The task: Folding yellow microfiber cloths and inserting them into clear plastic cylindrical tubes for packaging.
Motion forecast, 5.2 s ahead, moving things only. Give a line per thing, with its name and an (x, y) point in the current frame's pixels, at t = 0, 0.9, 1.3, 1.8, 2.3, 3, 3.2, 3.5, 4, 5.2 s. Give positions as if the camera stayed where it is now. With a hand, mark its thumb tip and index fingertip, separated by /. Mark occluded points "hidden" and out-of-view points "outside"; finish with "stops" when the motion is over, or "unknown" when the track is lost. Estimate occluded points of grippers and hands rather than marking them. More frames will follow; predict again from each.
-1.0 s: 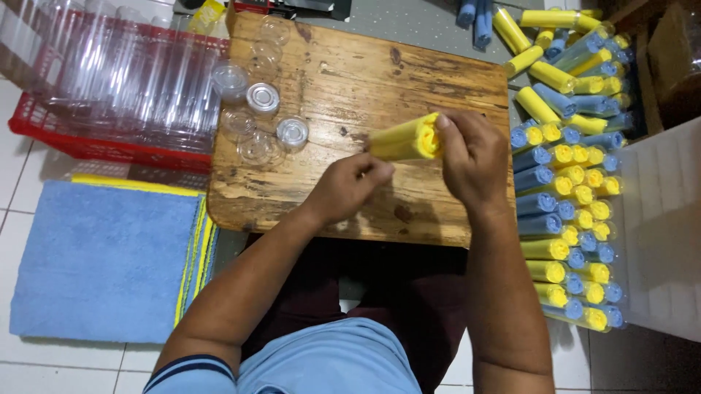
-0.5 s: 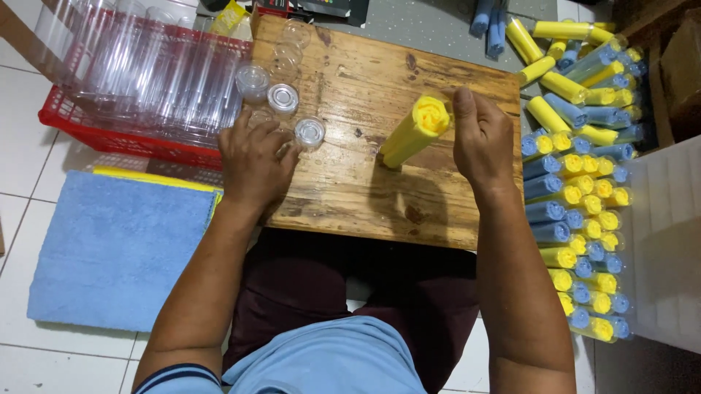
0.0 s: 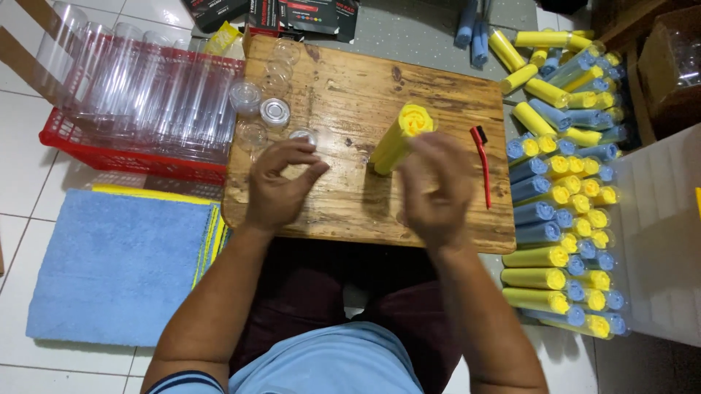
clear tube with rolled yellow cloth: (399, 139) (399, 139) (410, 132) (413, 133) (410, 137) (414, 136) (416, 135) (419, 136) (419, 137) (431, 134)
clear round plastic lid: (300, 166) (410, 186) (462, 121) (423, 119) (421, 121) (422, 121) (424, 121) (427, 123) (427, 123) (441, 123)
left hand: (328, 167)/(317, 161) (414, 201)/(403, 195) (402, 133)/(398, 94) (405, 132)/(409, 104) (399, 126)/(405, 106) (410, 133)/(412, 107) (410, 134)/(414, 107) (412, 135)/(417, 110) (413, 131)/(418, 105) (427, 126)/(430, 106)
right hand: (405, 158)/(416, 134) (426, 185)/(426, 140) (441, 122)/(460, 85) (415, 138)/(424, 102) (416, 139)/(417, 105) (420, 141)/(419, 109) (422, 138)/(421, 107) (422, 140)/(422, 108) (427, 141)/(426, 109) (439, 139)/(440, 104)

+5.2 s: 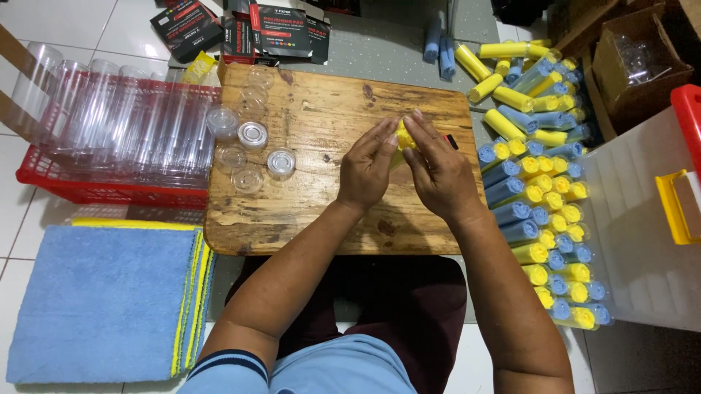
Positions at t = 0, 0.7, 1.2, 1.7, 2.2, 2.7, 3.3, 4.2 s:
clear tube with rolled yellow cloth: (400, 144) (399, 145) (396, 148) (388, 153) (392, 155) (395, 154) (402, 150) (417, 157)
clear round plastic lid: (405, 134) (404, 134) (402, 136) (397, 139) (403, 139) (405, 137) (405, 137) (425, 141)
left hand: (395, 138)/(397, 119) (398, 143)/(394, 132) (387, 142)/(389, 127) (371, 132)/(385, 119) (378, 134)/(389, 123) (386, 141)/(394, 123) (395, 134)/(399, 111) (424, 140)/(423, 120)
right hand: (406, 149)/(403, 117) (404, 152)/(399, 121) (401, 154)/(397, 123) (385, 156)/(396, 117) (392, 151)/(394, 121) (396, 153)/(394, 120) (391, 163)/(401, 113) (408, 158)/(429, 120)

